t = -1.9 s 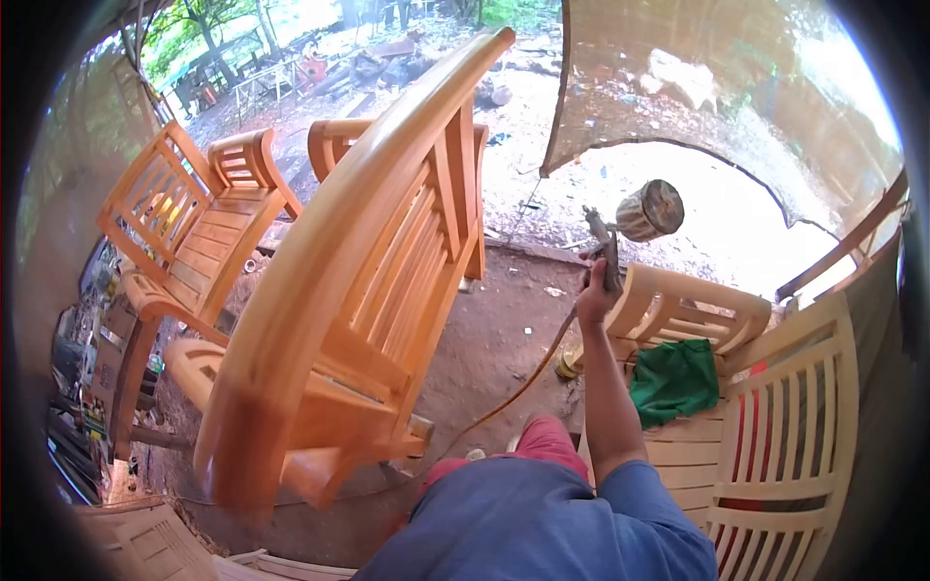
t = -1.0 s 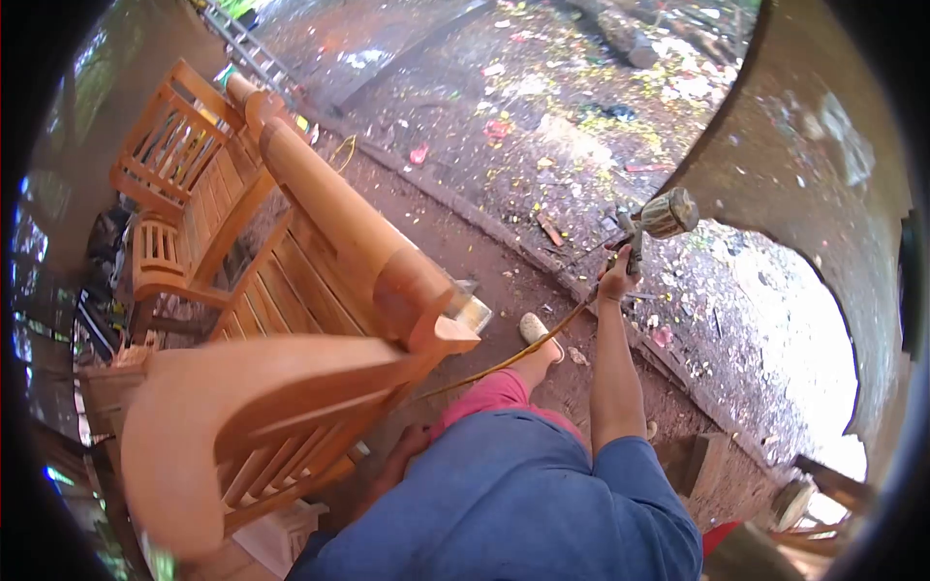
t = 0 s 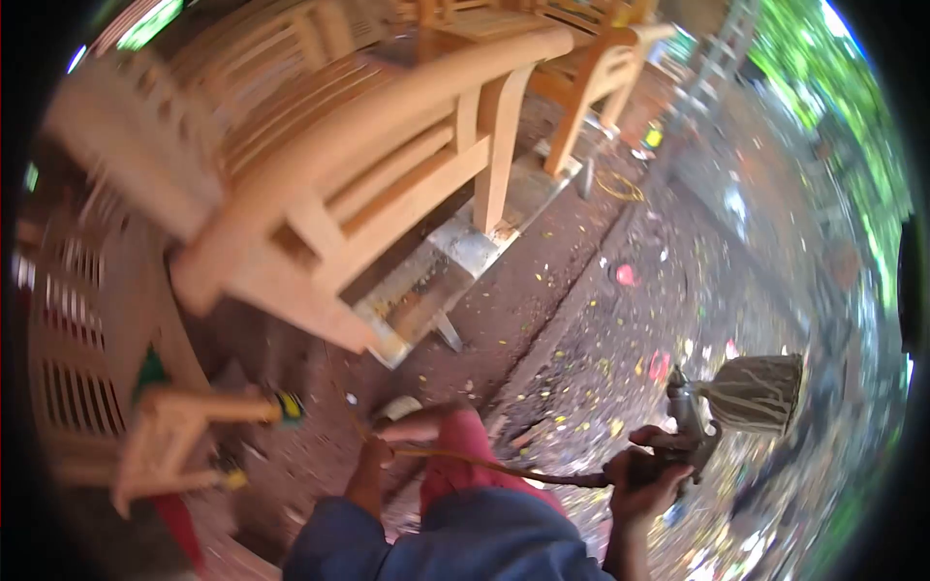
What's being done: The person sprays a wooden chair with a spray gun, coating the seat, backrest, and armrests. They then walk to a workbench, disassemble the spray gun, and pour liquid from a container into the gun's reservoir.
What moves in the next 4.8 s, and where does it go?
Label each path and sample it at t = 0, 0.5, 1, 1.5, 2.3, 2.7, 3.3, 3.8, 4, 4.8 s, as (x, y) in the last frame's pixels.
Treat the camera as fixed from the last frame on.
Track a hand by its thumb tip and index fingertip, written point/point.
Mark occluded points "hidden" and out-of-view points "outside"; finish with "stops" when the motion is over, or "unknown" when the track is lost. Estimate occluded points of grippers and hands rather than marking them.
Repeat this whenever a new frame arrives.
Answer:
metal spray gun with paint cup: (700, 410) (875, 284) (838, 212) (830, 168) (805, 156) (798, 143) (804, 142) (804, 139) (813, 140) (765, 147)
yellow air hose: (465, 459) (595, 415) (677, 396) (758, 310) (731, 263) (711, 253) (707, 295) (710, 272) (710, 285) (681, 290)
left hand: (394, 453)/(386, 448) (550, 457)/(540, 458) (648, 410)/(639, 411) (753, 315)/(747, 313) (769, 218)/(762, 208) (755, 202)/(751, 192) (768, 215)/(771, 231) (772, 208)/(763, 204) (774, 209)/(774, 223) (746, 230)/(736, 237)
right hand: (693, 470)/(671, 424) (878, 318)/(859, 291) (847, 230)/(829, 223) (840, 183)/(829, 181) (802, 154)/(794, 153) (802, 170)/(798, 155) (804, 180)/(788, 165) (799, 167)/(789, 161) (805, 170)/(785, 154) (764, 183)/(761, 187)

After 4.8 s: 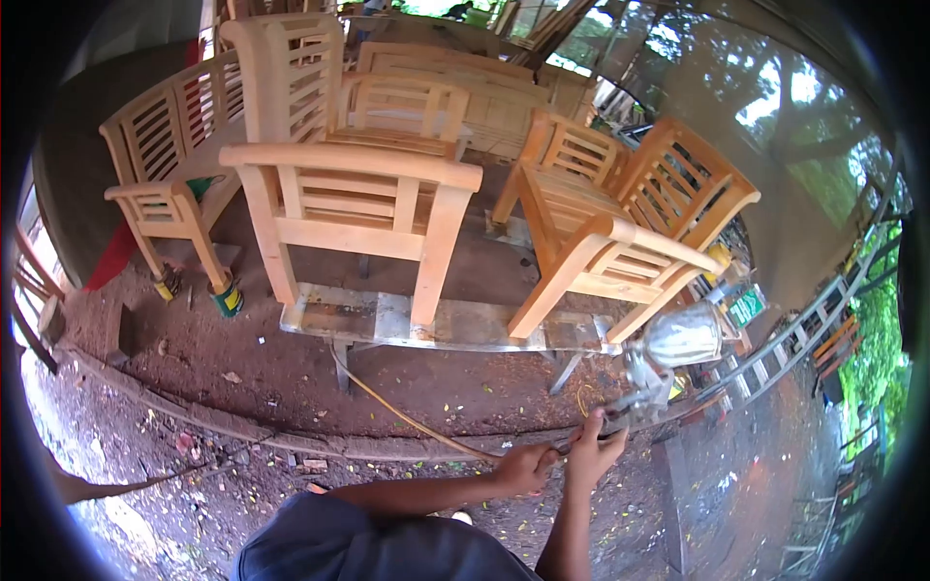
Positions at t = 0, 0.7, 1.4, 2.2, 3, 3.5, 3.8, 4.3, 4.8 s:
metal spray gun with paint cup: (654, 381) (668, 413) (644, 395) (641, 441) (531, 428) (571, 416) (623, 439) (705, 385) (667, 410)
yellow air hose: (418, 426) (397, 418) (365, 418) (400, 456) (302, 483) (368, 489) (362, 447) (402, 433) (387, 427)
left hand: (557, 455)/(547, 458) (521, 468)/(528, 461) (507, 458)/(495, 494) (364, 436)/(368, 430) (268, 477)/(260, 468) (346, 492)/(340, 487) (510, 515)/(497, 526) (565, 451)/(568, 431) (563, 485)/(556, 494)
right hand: (601, 409)/(601, 415) (563, 447)/(557, 444) (603, 459)/(566, 431) (580, 445)/(573, 446) (469, 454)/(476, 447) (509, 454)/(498, 437) (590, 508)/(554, 502) (605, 458)/(618, 431) (616, 464)/(592, 464)

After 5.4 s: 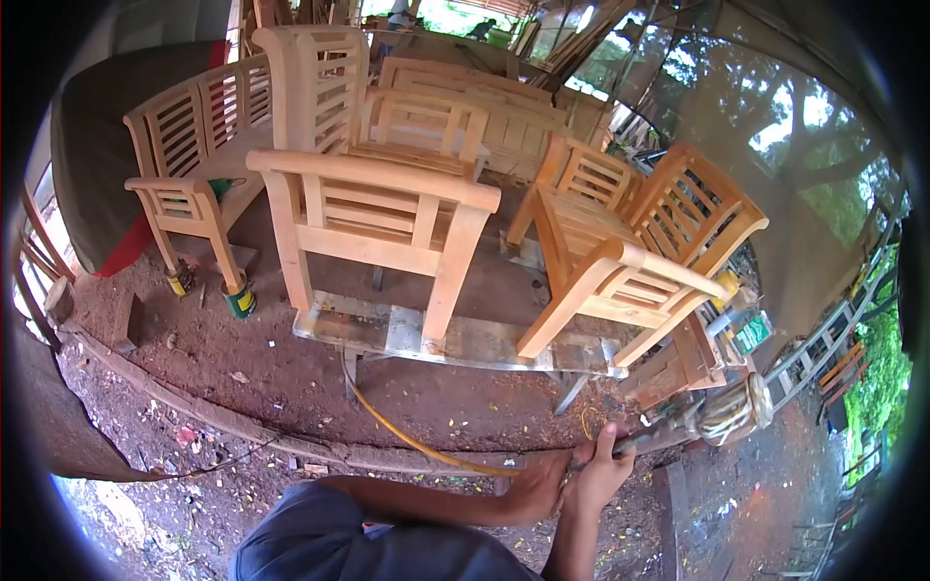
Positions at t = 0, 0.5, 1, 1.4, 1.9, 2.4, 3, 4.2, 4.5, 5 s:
metal spray gun with paint cup: (689, 424) (686, 410) (707, 436) (705, 435) (691, 419) (693, 417) (694, 429) (647, 405) (645, 413) (626, 406)
yellow air hose: (418, 446) (405, 439) (416, 433) (402, 441) (398, 433) (431, 442) (388, 431) (391, 454) (366, 439) (361, 516)
left hand: (570, 481)/(572, 451) (577, 492)/(581, 487) (575, 486)/(574, 476) (574, 496)/(574, 492) (581, 498)/(575, 499) (578, 455)/(576, 441) (580, 491)/(570, 499) (333, 435)/(332, 429) (319, 427)/(316, 427) (338, 530)/(331, 535)
right hand: (615, 424)/(611, 433) (631, 467)/(605, 466) (629, 446)/(613, 450) (640, 453)/(612, 448) (650, 459)/(619, 467) (641, 425)/(626, 420) (643, 461)/(622, 469) (573, 449)/(547, 452) (551, 452)/(543, 450) (525, 457)/(528, 456)

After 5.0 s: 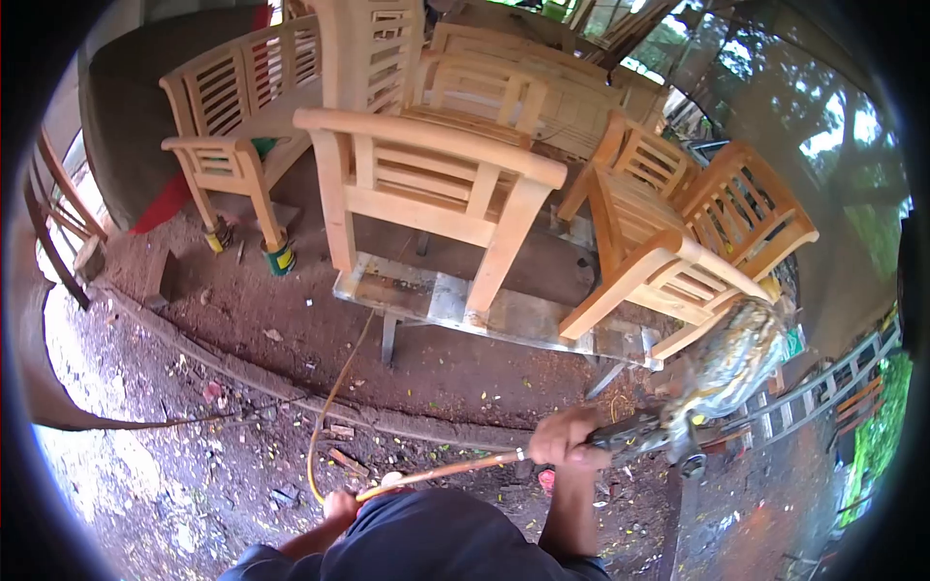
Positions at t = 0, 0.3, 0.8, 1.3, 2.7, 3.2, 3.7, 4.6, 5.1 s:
metal spray gun with paint cup: (683, 415) (676, 426) (751, 490) (714, 452) outside outside (475, 65) (486, 53) (475, 45)
yellow air hose: (385, 487) (384, 492) (471, 451) (478, 442) (537, 305) (624, 157) (524, 128) (547, 116) (504, 99)
left hand: (360, 500)/(352, 504) (368, 509)/(363, 505) (622, 518)/(610, 535) (610, 471)/(615, 453) (389, 359)/(388, 350) (460, 207)/(439, 209) (510, 128)/(494, 126) (483, 136)/(469, 128) (468, 101)/(458, 95)
right hand: (577, 457)/(578, 454) (588, 480)/(583, 475) (677, 523)/(671, 519) (683, 433)/(685, 426) outside/(693, 15) (557, 4)/(560, 21) (484, 70)/(491, 82) (489, 63)/(493, 72) (486, 51)/(484, 61)

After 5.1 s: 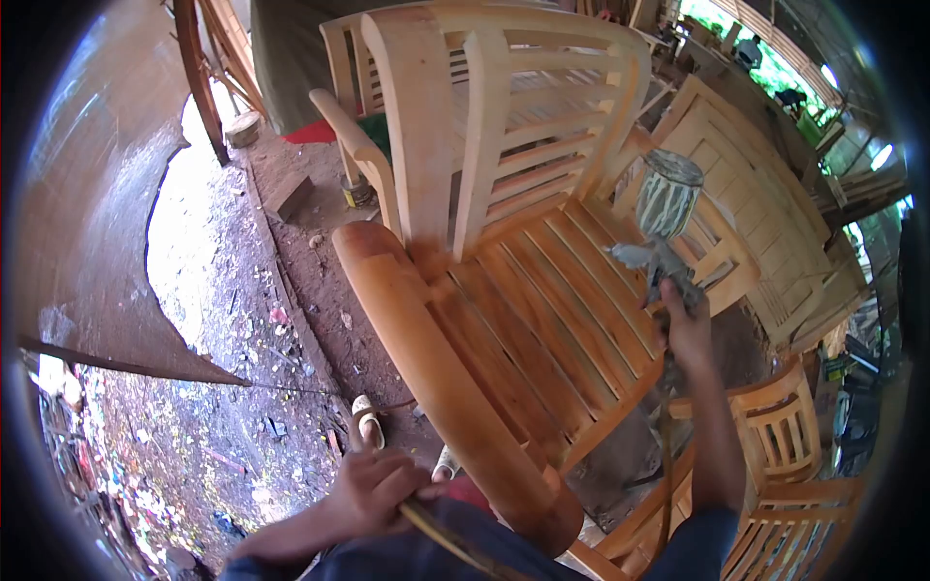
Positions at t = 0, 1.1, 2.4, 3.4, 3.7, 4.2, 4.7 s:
metal spray gun with paint cup: (661, 247) (519, 301) (507, 289) (555, 283) (622, 279) (691, 220) (666, 208)
yellow air hose: (458, 548) (514, 557) (536, 539) (514, 549) outside (545, 531) outside
left hand: (440, 488)/(425, 478) (497, 419)/(491, 401) (504, 443)/(497, 421) (496, 466)/(495, 452) (442, 500)/(425, 496) (423, 494)/(413, 492) (418, 537)/(375, 529)
right hand: (667, 278)/(657, 286) (537, 368)/(527, 373) (545, 380)/(485, 353) (570, 358)/(539, 362) (635, 314)/(627, 332) (684, 237)/(683, 260) (667, 232)/(669, 258)

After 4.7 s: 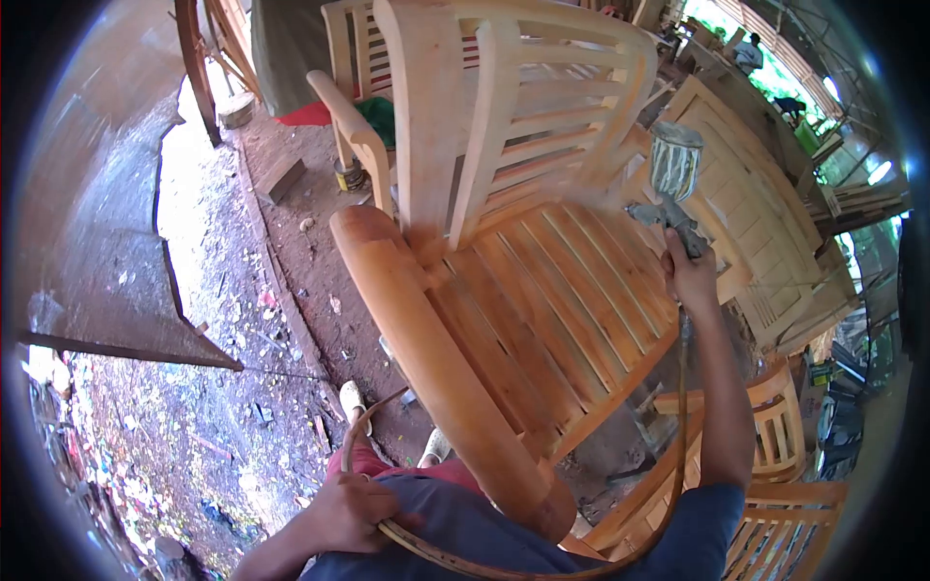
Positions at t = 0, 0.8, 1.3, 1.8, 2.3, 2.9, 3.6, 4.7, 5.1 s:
metal spray gun with paint cup: (668, 206) (700, 173) (650, 192) (702, 150) (688, 152) (703, 135) (720, 114) (747, 27) outside
yellow air hose: (530, 575) (548, 545) (640, 550) (562, 543) (639, 544) (637, 548) (665, 545) (717, 511) (712, 482)
left hand: (418, 529)/(375, 521) (411, 520)/(380, 519) (415, 518)/(375, 511) (400, 511)/(375, 509) (396, 513)/(375, 508) (392, 508)/(364, 510) (398, 507)/(365, 508) (395, 501)/(358, 503) (368, 472)/(345, 475)
right hand: (668, 230)/(669, 256) (690, 189)/(690, 212) (657, 223)/(659, 247) (698, 170)/(699, 199) (688, 180)/(692, 216) (706, 158)/(708, 193) (734, 151)/(730, 186) (767, 58)/(764, 105) (731, 14)/(745, 55)

